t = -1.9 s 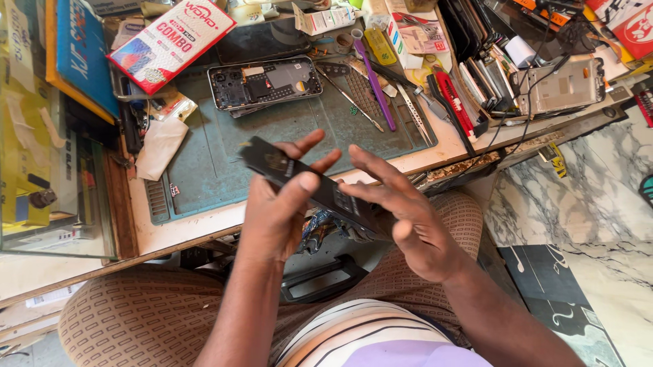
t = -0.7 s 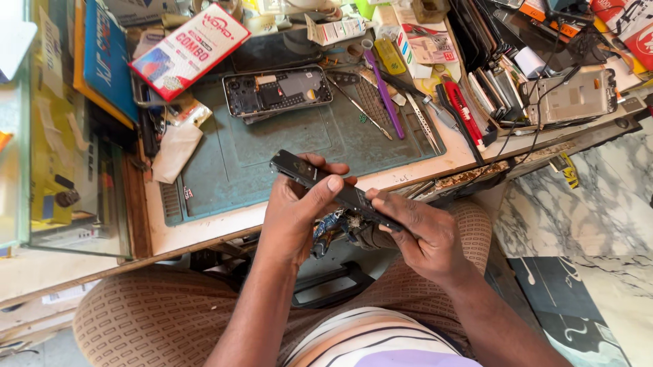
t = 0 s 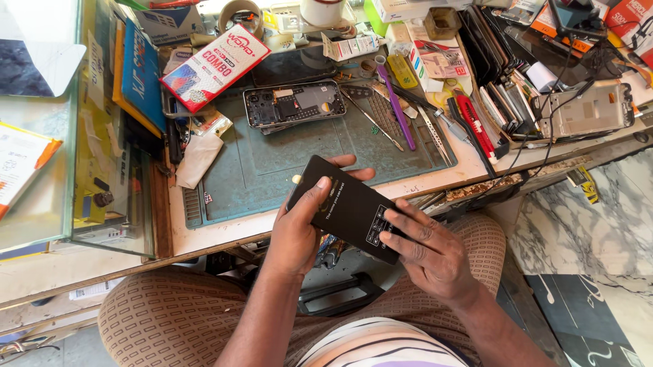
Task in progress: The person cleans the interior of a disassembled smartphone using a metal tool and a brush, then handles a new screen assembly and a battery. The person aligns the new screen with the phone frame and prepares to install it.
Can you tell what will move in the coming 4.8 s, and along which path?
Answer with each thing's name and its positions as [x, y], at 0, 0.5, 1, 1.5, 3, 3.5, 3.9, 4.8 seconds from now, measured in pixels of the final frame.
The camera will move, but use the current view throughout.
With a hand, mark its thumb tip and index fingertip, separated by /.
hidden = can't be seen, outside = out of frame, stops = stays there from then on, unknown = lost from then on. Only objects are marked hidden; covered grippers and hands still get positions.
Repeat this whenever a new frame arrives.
phone frame with new black screen: [350, 210] [354, 218] [361, 211] [370, 201] [365, 202] [385, 198] [372, 197] [376, 205]
left hand: [324, 178]/[347, 158] [328, 194]/[358, 160] [334, 195]/[329, 185] [320, 187]/[317, 181] [312, 183]/[312, 160] [315, 183]/[318, 172] [309, 187]/[316, 157] [333, 204]/[339, 193]
right hand: [396, 245]/[382, 232] [406, 238]/[391, 224] [419, 238]/[411, 218] [425, 226]/[417, 210] [409, 230]/[400, 219] [432, 220]/[438, 202] [441, 222]/[430, 214] [447, 208]/[433, 186]

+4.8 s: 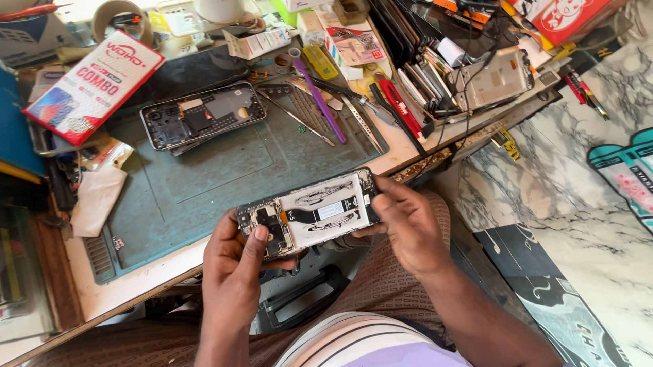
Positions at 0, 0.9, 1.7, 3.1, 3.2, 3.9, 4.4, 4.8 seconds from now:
phone frame with new black screen: [309, 214] [320, 218] [314, 220] [240, 254] [244, 242] [246, 208] [238, 210] [238, 209]
left hand: [260, 226]/[266, 210] [273, 234]/[276, 214] [269, 243]/[271, 221] [181, 250]/[211, 231] [198, 245]/[218, 227] [203, 193]/[226, 187] [214, 202]/[236, 199] [214, 200]/[235, 194]
right hand: [382, 202]/[365, 180] [379, 204]/[371, 189] [372, 203]/[360, 191] [290, 250]/[274, 225] [290, 244]/[275, 218] [283, 200]/[274, 165] [239, 221]/[228, 185] [239, 224]/[231, 193]

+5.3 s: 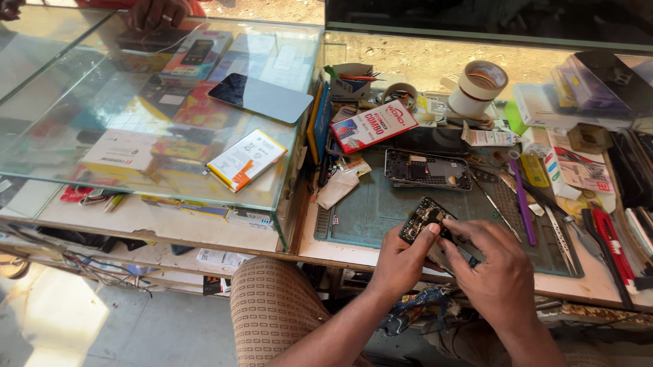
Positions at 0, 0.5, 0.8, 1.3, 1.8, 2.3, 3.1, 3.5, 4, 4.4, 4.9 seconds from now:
phone frame with new black screen: [443, 241] [451, 241] [454, 243] [455, 242] [446, 243] [446, 243] [444, 246] [443, 246] [443, 247] [451, 256] [449, 259]
left hand: [433, 227]/[444, 230] [442, 228]/[449, 239] [445, 230]/[448, 247] [446, 230]/[450, 244] [429, 231]/[441, 236] [428, 232]/[438, 237] [438, 242]/[442, 244] [438, 241]/[443, 240] [438, 242]/[443, 237] [444, 256]/[451, 253] [446, 261]/[451, 259]
right hand: [447, 245]/[452, 222] [452, 245]/[456, 221] [454, 245]/[462, 232] [455, 253]/[472, 224] [450, 253]/[476, 235] [446, 258]/[459, 239] [445, 263]/[455, 239] [444, 265]/[454, 243] [443, 264]/[453, 243] [456, 250]/[455, 226] [454, 255]/[460, 236]

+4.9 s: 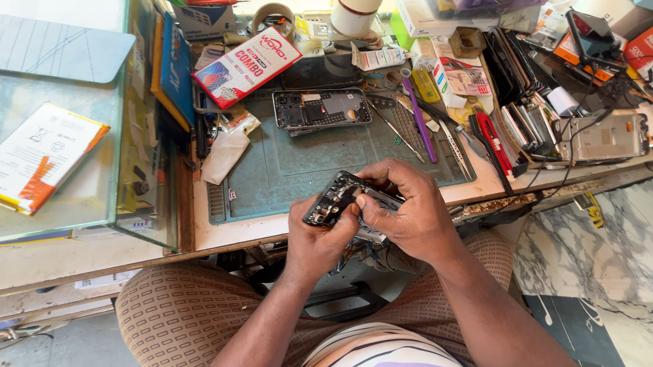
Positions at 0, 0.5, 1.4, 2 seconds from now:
left hand: [352, 211]/[357, 207] [354, 206]/[357, 199] [354, 204]/[352, 209] [355, 198]/[352, 205]
right hand: [358, 203]/[360, 181] [362, 196]/[355, 169] [361, 195]/[359, 169] [364, 193]/[359, 163]

